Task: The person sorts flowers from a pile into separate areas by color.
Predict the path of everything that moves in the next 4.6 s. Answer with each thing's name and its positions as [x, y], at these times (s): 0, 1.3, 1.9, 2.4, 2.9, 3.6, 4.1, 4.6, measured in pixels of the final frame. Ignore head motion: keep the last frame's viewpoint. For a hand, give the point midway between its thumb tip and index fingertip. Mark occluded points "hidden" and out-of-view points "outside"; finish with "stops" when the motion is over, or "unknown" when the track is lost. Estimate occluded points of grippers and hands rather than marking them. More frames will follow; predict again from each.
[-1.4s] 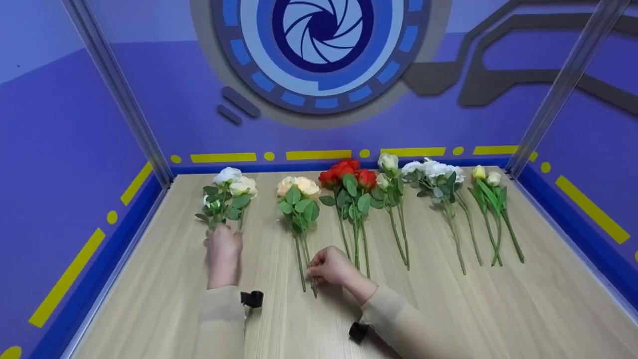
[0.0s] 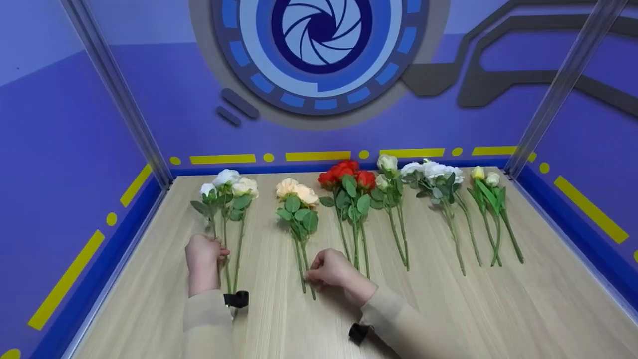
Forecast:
small white rosebud: [214, 227] [308, 189] [417, 168] [463, 192] [462, 207] [461, 212] stops
left hand: [223, 244] [301, 224] [232, 239] [227, 253] [230, 257] [230, 255] [229, 253] [231, 243]
right hand: [312, 278] [325, 238] [427, 206] [475, 227] [470, 238] unknown

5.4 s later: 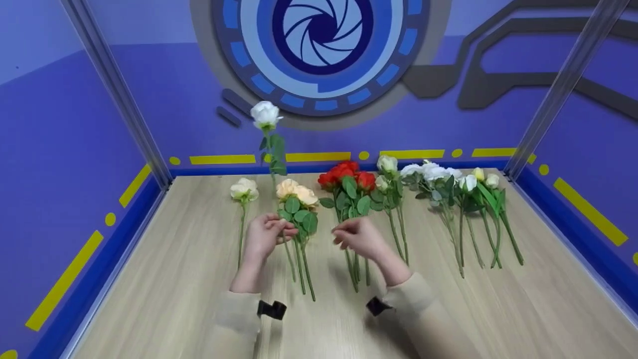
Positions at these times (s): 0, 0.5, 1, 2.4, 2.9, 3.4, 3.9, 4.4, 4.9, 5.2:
large white rose: [275, 185] [300, 185] [351, 174] hidden hidden [455, 202] stops
cream rose: [241, 233] [241, 233] [241, 233] [244, 234] [246, 233] [246, 222] [251, 210] [271, 204] [297, 204] [303, 213]
left hand: [287, 222] [314, 229] [284, 223] [245, 253] [251, 247] [252, 238] [258, 227] [281, 221] [307, 225] [310, 231]
right hand: [338, 236] [317, 258] [362, 234] unknown

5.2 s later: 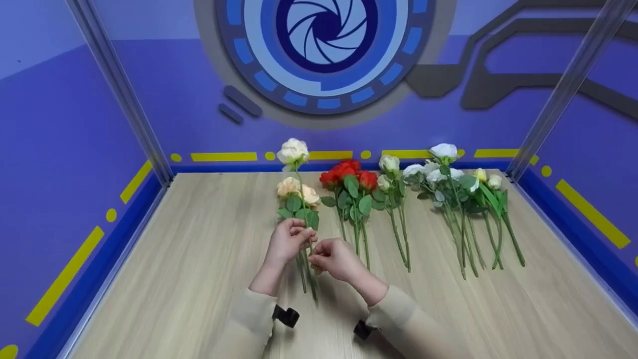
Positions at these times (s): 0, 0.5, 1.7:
cream rose: [305, 211] [310, 225] hidden
left hand: [311, 230] [300, 243] unknown

